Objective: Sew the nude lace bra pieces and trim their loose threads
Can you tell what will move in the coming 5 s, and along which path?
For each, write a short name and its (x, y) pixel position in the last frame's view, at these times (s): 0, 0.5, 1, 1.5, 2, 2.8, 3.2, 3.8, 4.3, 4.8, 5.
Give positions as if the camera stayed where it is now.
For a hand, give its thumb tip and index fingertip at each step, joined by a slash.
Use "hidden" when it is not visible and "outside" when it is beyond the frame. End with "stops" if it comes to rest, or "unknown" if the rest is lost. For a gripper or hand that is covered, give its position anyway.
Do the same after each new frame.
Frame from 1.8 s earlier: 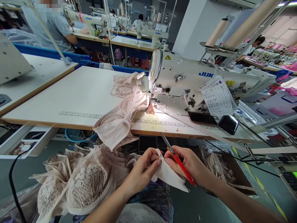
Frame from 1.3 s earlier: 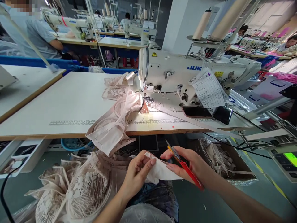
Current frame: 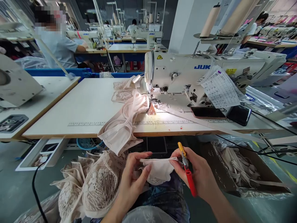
red and yellow scissors: (186, 167) (176, 164) (173, 163) (174, 163) (171, 165) (176, 163) (178, 166) (176, 171) (178, 161) (176, 162) (179, 156)
nude lace bra: (148, 175) (142, 181) (141, 180) (140, 182) (140, 183) (139, 184) (137, 185) (136, 185) (135, 186) (133, 189) (132, 190)
left hand: (149, 165)/(148, 159) (155, 155)/(156, 160) (153, 155)/(154, 158) (150, 153)/(152, 156) (153, 151)/(154, 156) (153, 153)/(150, 157) (150, 158)/(148, 160) (151, 160)/(148, 161) (148, 160)/(145, 161) (150, 163)/(143, 166) (150, 160)/(144, 163)
right hand: (173, 160)/(175, 161) (166, 159)/(166, 159) (159, 160)/(161, 161) (162, 158)/(165, 160) (162, 158)/(159, 156) (164, 156)/(166, 159) (166, 161)/(168, 165) (174, 167)/(170, 168) (169, 170)/(181, 161) (172, 161)/(184, 164) (173, 157)/(192, 162)

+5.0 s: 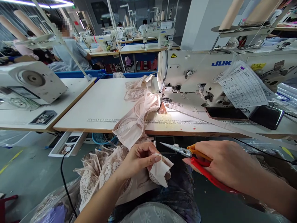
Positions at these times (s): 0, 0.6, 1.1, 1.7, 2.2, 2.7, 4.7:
red and yellow scissors: (193, 157) (189, 161) (187, 160) (179, 175) (193, 198) (155, 203) (67, 119)
nude lace bra: (146, 183) (147, 180) (146, 180) (145, 188) (161, 216) (121, 180) (120, 183)
nude lace bra: (136, 118) (136, 118) (136, 118) (136, 118) (136, 118) (136, 118) (25, 195)
left hand: (163, 157)/(156, 160) (167, 156)/(165, 157) (166, 159)/(161, 162) (156, 172)/(155, 174) (167, 194)/(174, 185) (81, 189)/(99, 177) outside
right hand: (186, 157)/(207, 164) (183, 159)/(193, 157) (186, 157)/(195, 160) (170, 173)/(168, 162) (181, 188)/(180, 184) (161, 196)/(153, 193) (67, 132)/(74, 128)

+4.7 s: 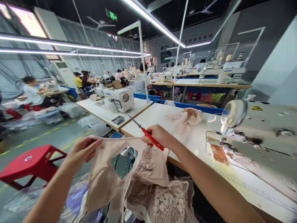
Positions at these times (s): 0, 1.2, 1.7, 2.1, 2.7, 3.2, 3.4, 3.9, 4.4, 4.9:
red and yellow scissors: (146, 133) (162, 164) (152, 171) (150, 164) (145, 167) (162, 180) (167, 188) (167, 187) (145, 186) (163, 176)
nude lace bra: (111, 170) (146, 166) (140, 179) (139, 182) (133, 184) (121, 202) (124, 209) (134, 205) (128, 222) (129, 205)
left hand: (104, 140)/(100, 143) (142, 154)/(142, 157) (137, 161)/(136, 167) (134, 168)/(133, 170) (126, 168)/(127, 173) (111, 186)/(116, 183) (115, 190)/(120, 185) (122, 176)/(125, 168) (133, 186)/(141, 175) (134, 169)/(131, 171)
right hand: (142, 141)/(147, 141) (152, 167)/(162, 175) (143, 170)/(142, 162) (136, 168)/(141, 168) (131, 172)/(135, 170) (139, 179)/(143, 184) (144, 181)/(149, 184) (148, 177)/(154, 176) (149, 184)/(143, 180) (147, 168)/(149, 166)

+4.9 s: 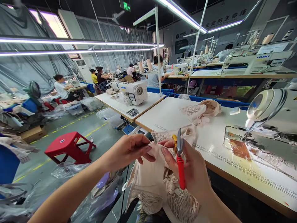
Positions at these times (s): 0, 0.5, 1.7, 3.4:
red and yellow scissors: (180, 158) (173, 160) (176, 158) (169, 201)
nude lace bra: (149, 177) (148, 177) (149, 180) (142, 212)
left hand: (155, 147)/(150, 151) (151, 144)/(148, 149) (152, 146)/(148, 149) (138, 186)/(146, 191)
right hand: (164, 151)/(167, 149) (160, 153)/(162, 157) (164, 154)/(167, 152) (161, 201)/(163, 200)

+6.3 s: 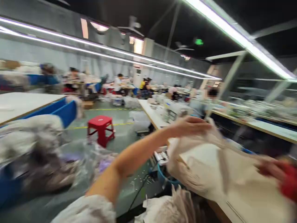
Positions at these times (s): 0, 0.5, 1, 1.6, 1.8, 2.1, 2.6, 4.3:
red and yellow scissors: hidden (210, 207) outside outside outside outside (188, 207) hidden
nude lace bra: hidden (174, 222) outside outside outside outside outside (174, 211)

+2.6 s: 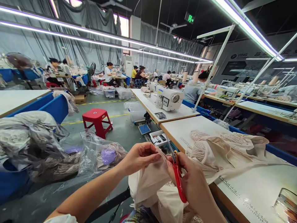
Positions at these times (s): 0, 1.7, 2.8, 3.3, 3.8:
nude lace bra: (153, 183) (163, 165) hidden hidden hidden
left hand: (162, 155)/(155, 155) (167, 138)/(161, 142) unknown

